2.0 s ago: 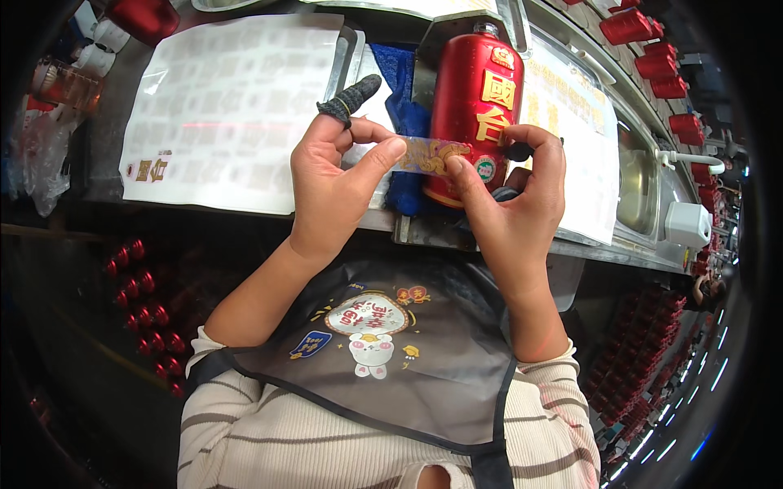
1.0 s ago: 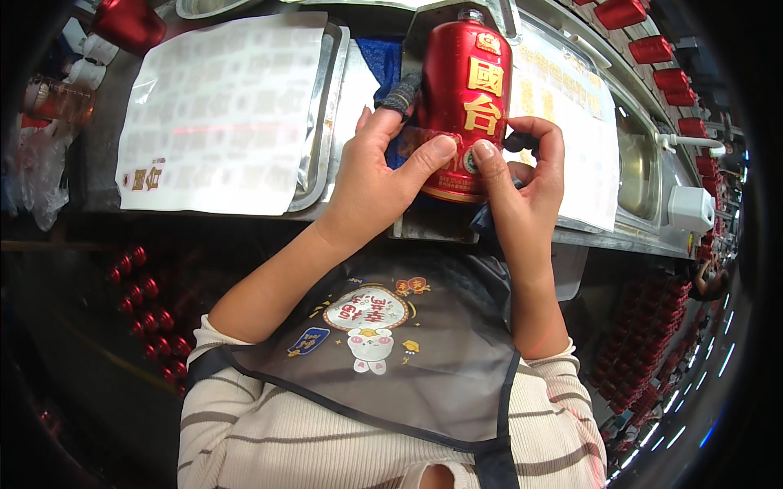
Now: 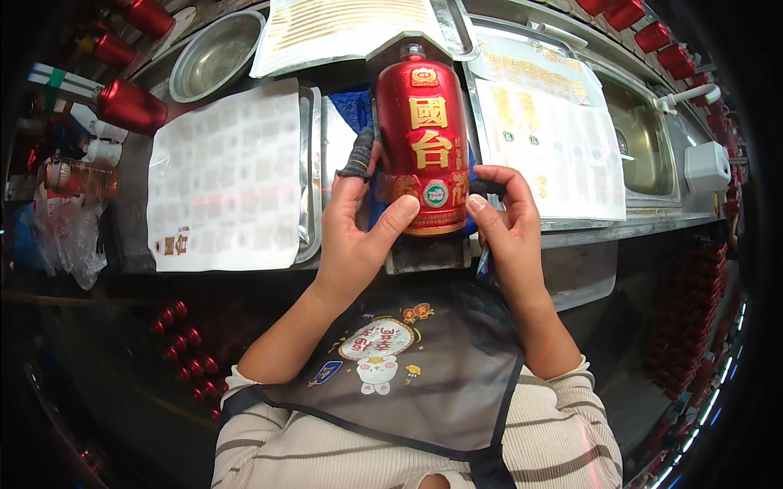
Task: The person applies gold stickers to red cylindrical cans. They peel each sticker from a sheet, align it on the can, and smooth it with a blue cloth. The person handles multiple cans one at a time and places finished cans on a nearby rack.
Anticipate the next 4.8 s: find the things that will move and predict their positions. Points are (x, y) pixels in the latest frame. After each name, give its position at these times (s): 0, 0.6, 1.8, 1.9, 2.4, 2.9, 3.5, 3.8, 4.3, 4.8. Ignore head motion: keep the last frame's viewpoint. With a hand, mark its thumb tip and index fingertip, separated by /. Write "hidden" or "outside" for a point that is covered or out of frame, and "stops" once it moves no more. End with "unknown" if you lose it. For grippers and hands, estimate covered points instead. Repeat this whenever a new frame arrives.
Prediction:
red bottle with gold lettering: (422, 141) (398, 141) (382, 142) (384, 142) (387, 142) (383, 141) (397, 136) (399, 137) (404, 137) (406, 139)
gold dragon band sticker: (428, 192) (397, 194) (375, 191) (377, 192) (386, 191) (381, 193) (399, 183) (404, 189) (412, 192) (422, 193)
small dark blue smoothing cloth: (486, 264) (448, 207) (422, 290) (420, 289) (466, 238) (448, 215) (474, 167) (474, 181) (476, 235) (459, 245)
left hand: (412, 198)/(383, 148) (406, 246)/(348, 137) (394, 255)/(346, 167) (396, 255)/(349, 167) (405, 247)/(354, 162) (394, 252)/(347, 156) (418, 245)/(371, 156) (425, 235)/(373, 152) (428, 223)/(361, 133) (406, 187)/(372, 136)
right hand: (466, 199)/(478, 170) (441, 198)/(456, 170) (421, 296)/(446, 183) (420, 294)/(447, 182) (456, 235)/(476, 200) (445, 195)/(450, 182) (458, 178)/(480, 150) (453, 186)/(470, 164) (461, 186)/(463, 182) (440, 189)/(464, 164)

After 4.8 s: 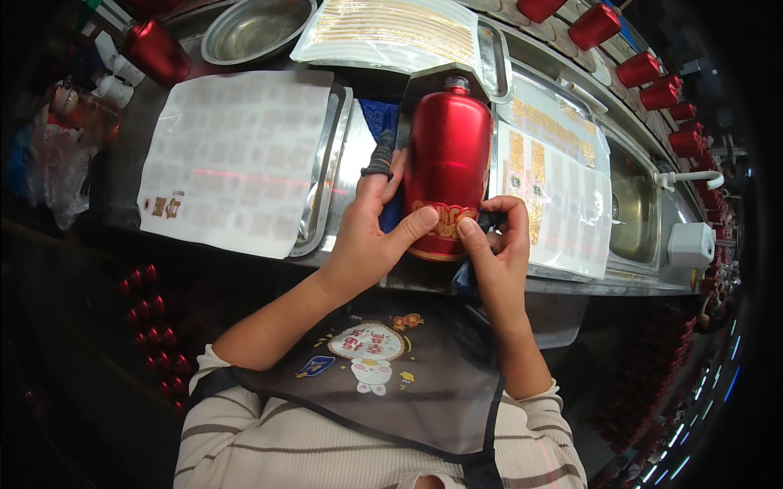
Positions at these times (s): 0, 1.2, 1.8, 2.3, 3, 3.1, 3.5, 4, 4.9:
gold dragon band sticker: (443, 221) (448, 216) (451, 217) (443, 219) (433, 220) (427, 218) (432, 223) (433, 223) (424, 215)
small dark blue smoothing cloth: (465, 276) (466, 258) (465, 262) (434, 198) (476, 263) (482, 240) (494, 242) (466, 306) (503, 269)
left hand: (433, 213)/(406, 155) (420, 201)/(403, 154) (434, 204)/(411, 165) (397, 221)/(389, 154) (425, 264)/(423, 185) (427, 283)/(431, 228) (416, 269)/(420, 217) (419, 257)/(424, 202) (426, 258)/(410, 175)
right hand: (461, 222)/(485, 203) (447, 263)/(471, 246) (451, 265)/(462, 240) (436, 234)/(420, 220) (461, 267)/(480, 246) (474, 236)/(492, 220) (487, 235)/(504, 222) (465, 258)/(474, 233) (517, 224)/(516, 225)

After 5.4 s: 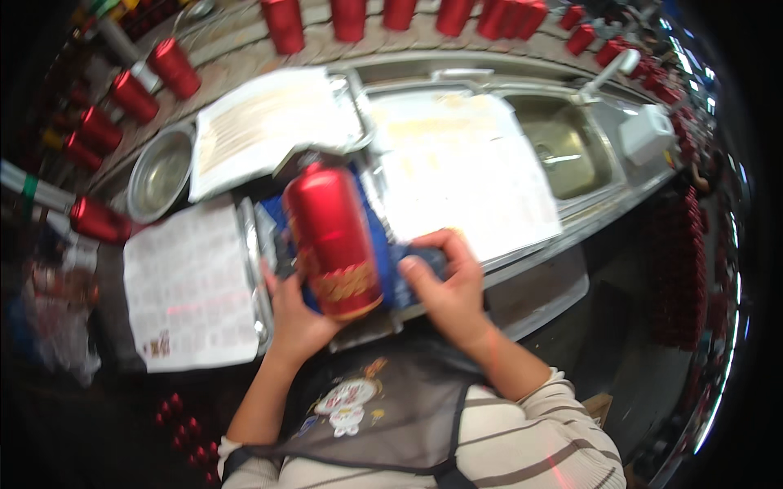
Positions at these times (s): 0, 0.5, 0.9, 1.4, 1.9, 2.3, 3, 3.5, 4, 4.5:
red bottle with gold lettering: (333, 237) (332, 234) (328, 233) (329, 237) (317, 241) (323, 241) (337, 233) (334, 235) (328, 236) (340, 237)
gold dragon band sticker: (344, 284) (341, 276) (348, 270) (351, 273) (362, 271) (358, 270) (356, 272) (361, 272) (354, 273) (350, 273)
small dark blue smoothing cloth: (418, 269) (391, 255) (368, 280) (388, 314) (355, 302) (411, 239) (419, 258) (425, 249) (411, 335) (428, 278)
left hand: (354, 306)/(316, 246) (350, 302)/(304, 249) (343, 302)/(325, 261) (354, 294)/(303, 236) (371, 298)/(302, 234) (374, 297)/(304, 235) (357, 303)/(308, 245) (363, 321)/(330, 271) (364, 299)/(322, 246) (328, 214)/(314, 204)
right hand: (408, 260)/(413, 248) (385, 256)/(395, 234) (375, 302)/(368, 289) (382, 310)/(378, 302) (373, 313)/(351, 308) (404, 228)/(413, 216) (409, 239)/(416, 234) (431, 233)/(428, 224) (390, 309)/(386, 274) (411, 268)/(398, 254)

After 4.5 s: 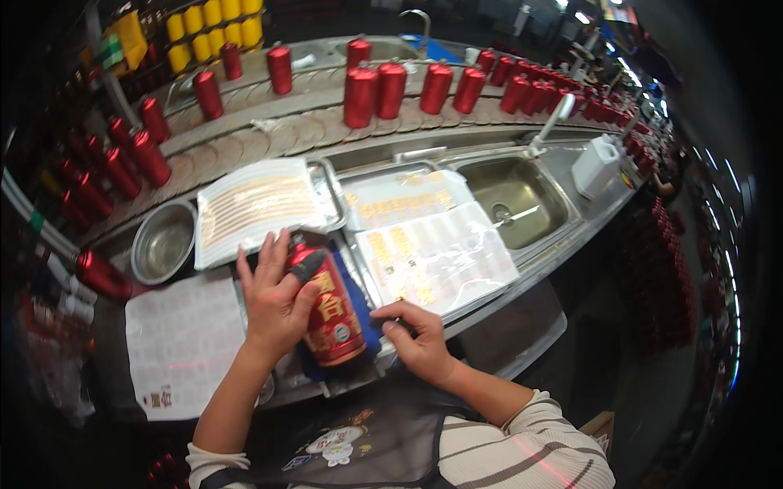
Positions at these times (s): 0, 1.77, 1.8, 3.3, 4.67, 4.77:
red bottle with gold lettering: (325, 303) outside outside outside hidden hidden
plain red bottle: (104, 275) (104, 275) (104, 275) (104, 275) (80, 286) (111, 311)
left hand: (315, 286)/(302, 278) outside outside outside (49, 287)/(48, 273) (57, 293)/(70, 266)
right hand: (386, 325)/(374, 315) (292, 353)/(248, 309) (288, 354)/(246, 310) (217, 322)/(200, 294) (330, 291)/(313, 259) (282, 336)/(264, 258)

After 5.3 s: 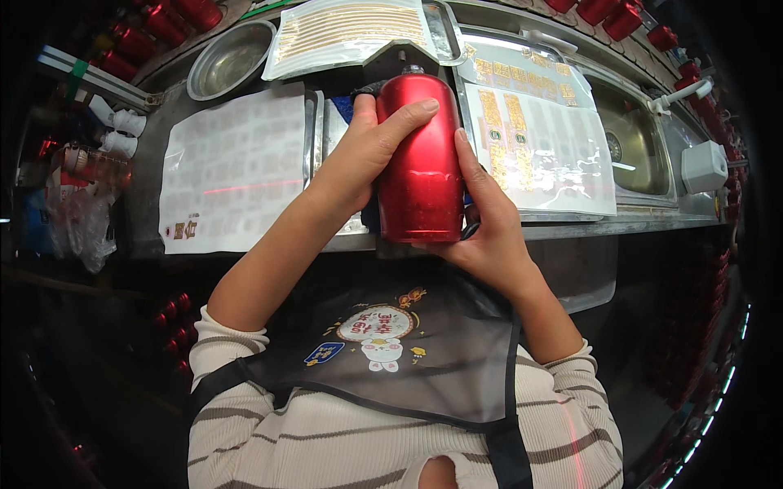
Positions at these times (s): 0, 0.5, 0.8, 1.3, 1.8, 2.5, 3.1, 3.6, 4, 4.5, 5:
plain red bottle: (418, 156) (411, 140) (416, 139) (400, 135) (400, 135) (400, 135) (400, 135) (400, 135) (400, 135) (400, 135) (408, 123)
small dark blue smoothing cloth: hidden hidden hidden (523, 172) (506, 152) (525, 154) (564, 115) (518, 198) (492, 237) (492, 241) hidden
thin gold strip sticker: hidden hidden hidden hidden hidden hidden (461, 54) (425, 212) (433, 197) (429, 195) (424, 195)
left hand: (429, 96)/(403, 101) (434, 101)/(390, 96) (436, 103)/(398, 90) (263, 171)/(257, 145) (266, 87)/(249, 90) (259, 72)/(238, 63) (422, 46)/outside (389, 216)/(370, 169) (397, 196)/(380, 154) (390, 191)/(375, 151) (419, 195)/(374, 138)
right hand: (420, 234)/(460, 127) (429, 213)/(455, 124) (442, 223)/(459, 132) (550, 139)/(517, 137) (522, 120)/(503, 115) (517, 116)/(504, 113) (523, 74)/(519, 90) (457, 212)/(464, 214) (467, 196)/(472, 204) (469, 196)/(474, 202) (436, 193)/(460, 200)

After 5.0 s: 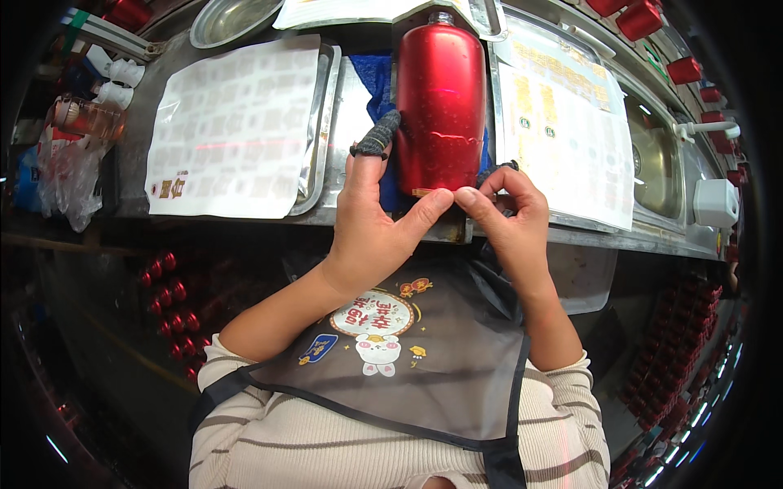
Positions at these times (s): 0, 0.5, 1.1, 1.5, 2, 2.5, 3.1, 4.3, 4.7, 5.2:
thin gold strip sticker: (445, 193) (446, 195) (438, 193) (440, 192) (465, 194) (450, 196) (463, 193) (470, 194) (457, 194) (459, 195)
left hand: (440, 192)/(397, 121) (430, 189)/(400, 127) (415, 211)/(404, 163) (389, 228)/(388, 195) (409, 216)/(445, 185) (416, 210)/(421, 151) (409, 215)/(435, 188) (417, 213)/(431, 195) (439, 204)/(437, 152) (422, 224)/(411, 206)
right hand: (459, 193)/(483, 206) (462, 193)/(485, 204) (454, 193)/(485, 201) (437, 199)/(468, 199) (480, 201)/(487, 206) (489, 207)/(494, 211) (499, 197)/(504, 205) (505, 198)/(508, 204) (490, 201)/(495, 202) (501, 197)/(504, 202)

